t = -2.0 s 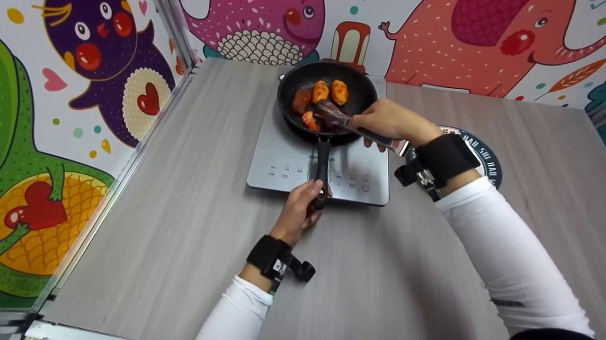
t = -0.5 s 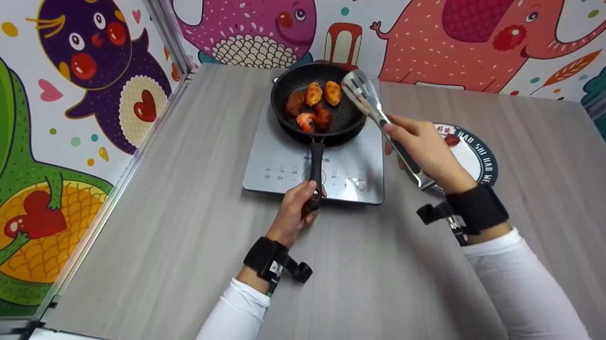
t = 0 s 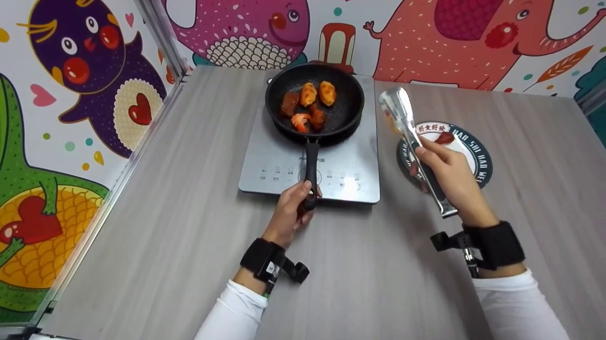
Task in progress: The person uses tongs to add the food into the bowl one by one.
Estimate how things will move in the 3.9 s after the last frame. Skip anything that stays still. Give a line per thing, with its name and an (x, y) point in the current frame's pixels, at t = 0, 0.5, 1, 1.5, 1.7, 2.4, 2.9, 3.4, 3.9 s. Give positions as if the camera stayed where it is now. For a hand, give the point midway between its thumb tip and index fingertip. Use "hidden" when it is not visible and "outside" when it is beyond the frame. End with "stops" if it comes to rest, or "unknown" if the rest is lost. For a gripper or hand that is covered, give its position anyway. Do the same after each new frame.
metal tongs with black grip: (418, 151) (422, 159) (437, 154) (460, 151) (466, 152) (471, 168) (465, 169) (455, 167) (450, 166)
right hand: (416, 145) (421, 154) (437, 149) (458, 146) (465, 146) (472, 162) (469, 164) (458, 163) (451, 162)

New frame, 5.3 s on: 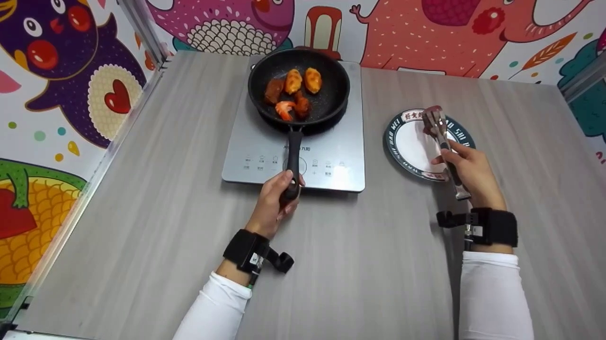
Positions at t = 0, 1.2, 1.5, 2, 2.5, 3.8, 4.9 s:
metal tongs with black grip: (447, 151) (399, 115) (376, 108) (355, 117) (351, 116) (346, 116) (414, 211)
dark red meat piece: (432, 117) (368, 76) (342, 79) (321, 90) (312, 99) (316, 105) (316, 105)
right hand: (443, 149) (394, 113) (370, 107) (346, 115) (338, 115) (337, 116) (412, 201)

